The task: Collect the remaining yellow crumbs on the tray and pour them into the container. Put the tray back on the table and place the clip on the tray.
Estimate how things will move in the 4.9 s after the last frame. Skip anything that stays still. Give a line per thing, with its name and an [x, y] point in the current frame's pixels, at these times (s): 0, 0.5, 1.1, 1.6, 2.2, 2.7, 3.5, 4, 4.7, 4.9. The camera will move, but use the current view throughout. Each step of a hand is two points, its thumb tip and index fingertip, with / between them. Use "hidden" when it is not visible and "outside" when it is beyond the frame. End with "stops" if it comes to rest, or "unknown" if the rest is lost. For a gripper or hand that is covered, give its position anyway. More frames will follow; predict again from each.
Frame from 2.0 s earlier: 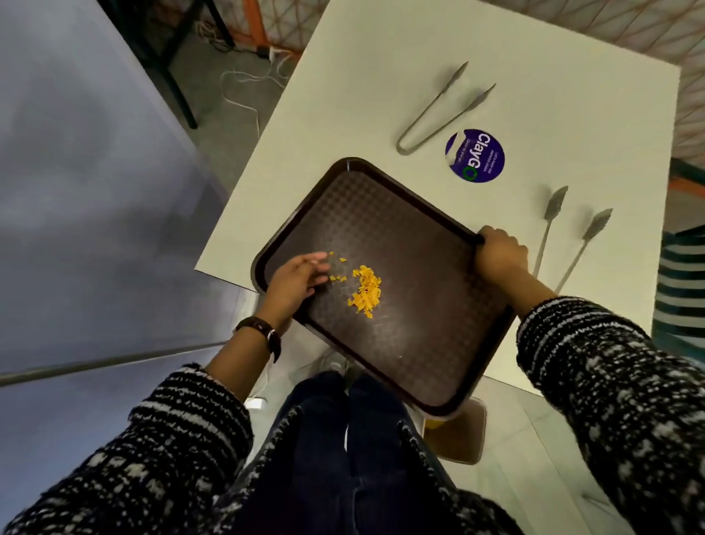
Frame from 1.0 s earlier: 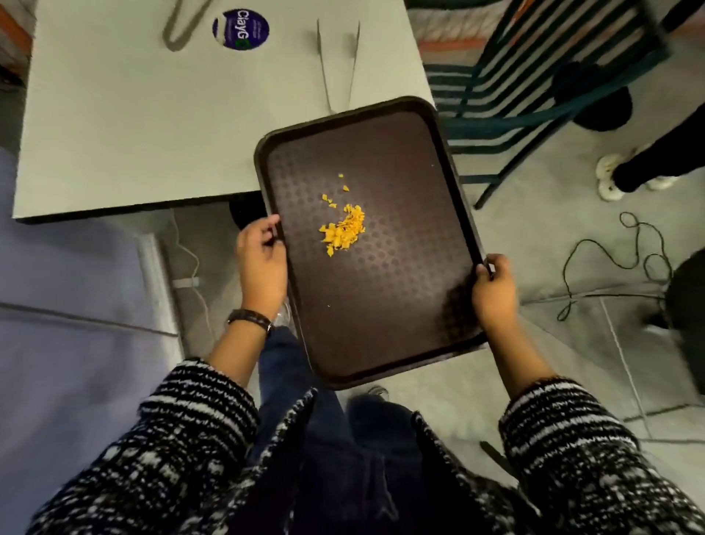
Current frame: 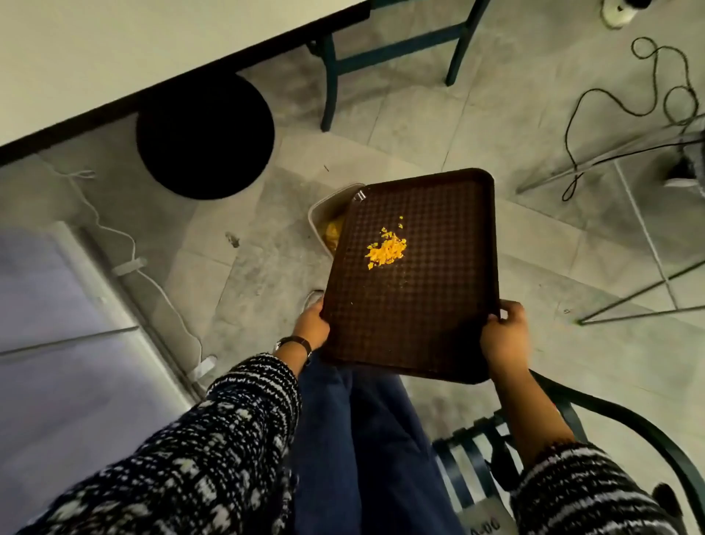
brown plastic tray: [413, 276] [385, 257] [369, 255] [382, 248] [397, 257] [412, 302] [4, 228] outside outside outside
pile of yellow crumbs: [387, 249] [345, 237] stops
left hand: [323, 322]/[330, 296] [318, 317]/[328, 304] [320, 316]/[324, 312] [343, 316]/[346, 327] [331, 324]/[342, 310] [249, 350]/[244, 315] outside [5, 388]/[20, 364] outside outside
right hand: [496, 316]/[496, 303] [448, 245]/[446, 234] [416, 233]/[411, 227] [428, 218]/[420, 213] [461, 229]/[452, 226] [573, 298]/[540, 274] [286, 156]/[258, 106] [188, 221]/[194, 215] [117, 128]/[122, 128] [82, 42]/[75, 32]

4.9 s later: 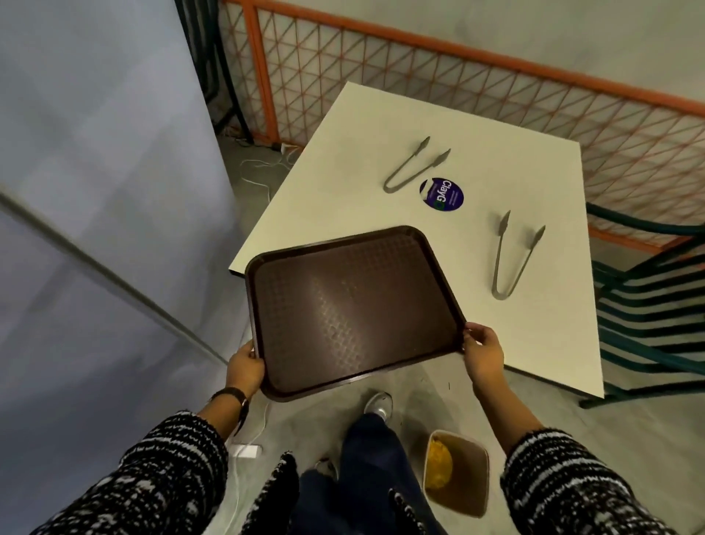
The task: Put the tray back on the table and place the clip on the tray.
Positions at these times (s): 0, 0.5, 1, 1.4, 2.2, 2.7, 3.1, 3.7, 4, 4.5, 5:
brown plastic tray: [350, 309] [372, 282] [384, 257] [391, 235] [409, 196] [414, 195] [413, 190] stops
metal tongs: [416, 165] [416, 165] [416, 165] [416, 165] [416, 165] [416, 165] [416, 165] [416, 165] [416, 165] [416, 165] [426, 144]
metal tongs: [514, 256] [514, 256] [514, 256] [514, 256] [514, 256] [514, 256] [514, 256] [514, 255] [514, 255] [474, 219] [430, 188]
left hand: [267, 353]/[268, 342] [276, 296]/[282, 280] [293, 251]/[299, 240] [306, 219]/[313, 211] [335, 172]/[339, 169] [340, 175]/[343, 172] [337, 177]/[336, 171] [386, 221]/[393, 221] [386, 213]/[399, 208] [398, 143]/[406, 143] [404, 136]/[409, 139]
right hand: [466, 336]/[464, 328] [474, 316]/[464, 293] [477, 299]/[467, 285] [478, 278]/[468, 267] [487, 233]/[479, 225] [496, 225]/[487, 220] [489, 227]/[488, 217] [493, 270]/[526, 266] [494, 270]/[525, 267] [467, 236]/[493, 219] [434, 202]/[450, 189]

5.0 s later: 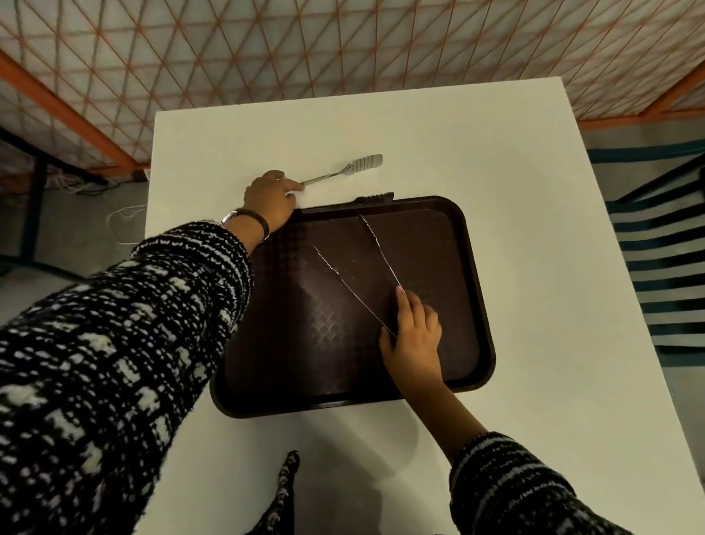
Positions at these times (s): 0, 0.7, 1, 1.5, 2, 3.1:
metal tongs: [331, 188] [284, 183] [253, 287] [267, 319] [259, 329] [262, 319]
metal tongs: [369, 281] [381, 288] [379, 286] [381, 285] [375, 270] [383, 276]
left hand: [290, 195]/[300, 188] [244, 222]/[265, 185] [236, 327]/[241, 296] [263, 373]/[257, 343] [228, 409]/[237, 381] [256, 363]/[235, 330]
right hand: [385, 325]/[402, 285] [400, 347]/[422, 305] [407, 380]/[427, 336] [401, 403]/[414, 359] [374, 329]/[384, 280] [372, 342]/[393, 299]

